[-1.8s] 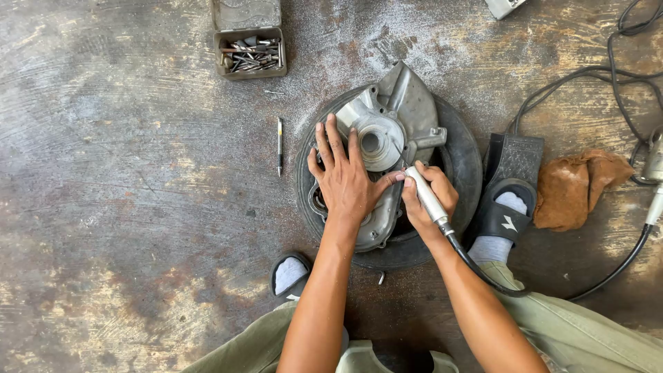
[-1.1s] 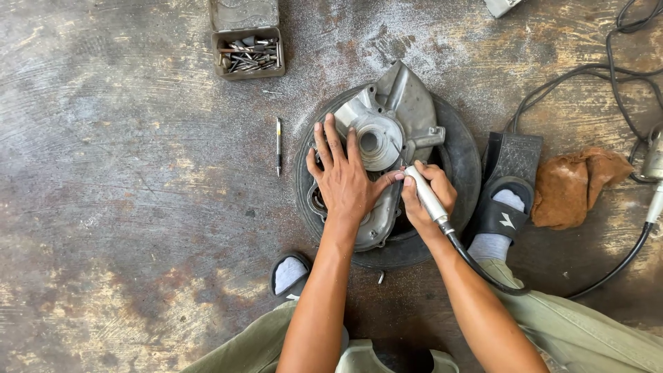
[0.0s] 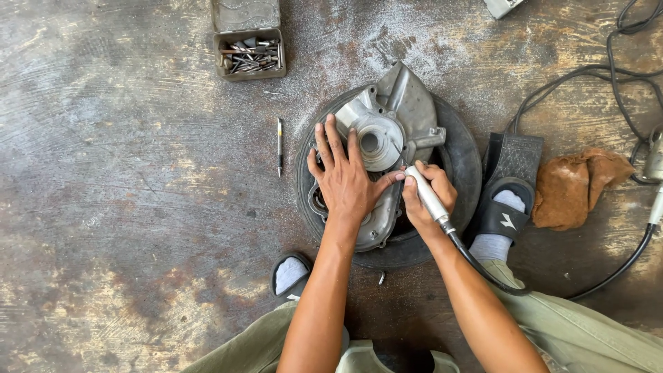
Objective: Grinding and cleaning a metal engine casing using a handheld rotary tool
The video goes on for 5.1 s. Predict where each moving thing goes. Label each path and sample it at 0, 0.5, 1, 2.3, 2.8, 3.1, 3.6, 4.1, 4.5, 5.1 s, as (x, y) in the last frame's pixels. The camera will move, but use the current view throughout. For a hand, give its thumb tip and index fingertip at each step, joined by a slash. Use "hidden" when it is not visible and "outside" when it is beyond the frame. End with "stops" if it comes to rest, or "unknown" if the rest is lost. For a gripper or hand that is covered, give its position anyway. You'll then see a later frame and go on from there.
silver rotary tool handpiece with flexible shaft: (427, 195) (427, 193) (428, 192) (439, 184) stops
right hand: (407, 174)/(415, 170) (406, 173)/(415, 169) (411, 175)/(417, 168) (418, 169)/(424, 164) stops

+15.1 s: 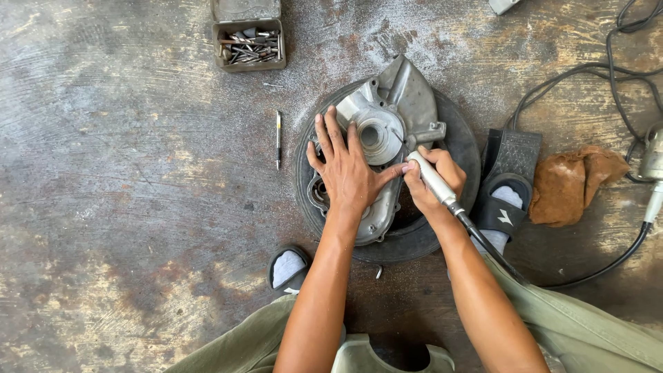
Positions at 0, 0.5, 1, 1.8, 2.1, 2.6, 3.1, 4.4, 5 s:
left hand: (412, 169)/(355, 124) (412, 169)/(355, 125) (415, 173)/(356, 125) (413, 176)/(355, 124) (414, 176)/(356, 124) (411, 178)/(355, 122) (409, 179)/(354, 122) (381, 172)/(336, 105) (373, 170)/(328, 104)

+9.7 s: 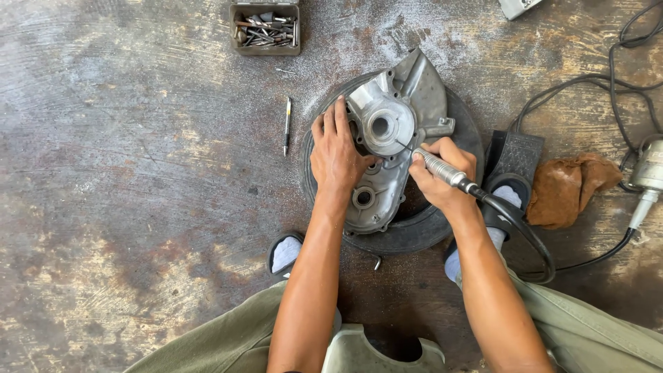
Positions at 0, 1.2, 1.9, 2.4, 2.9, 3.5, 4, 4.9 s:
silver rotary tool handpiece with flexible shaft: (441, 168) (438, 169) (439, 168) (434, 172) (439, 167) (437, 168) (410, 189) (408, 188)
right hand: (418, 154)/(425, 154) (416, 155)/(424, 154) (414, 155)/(423, 153) (409, 159)/(419, 157) (416, 154)/(424, 153) (414, 156)/(423, 154) (398, 171)/(408, 172) (395, 172)/(406, 173)

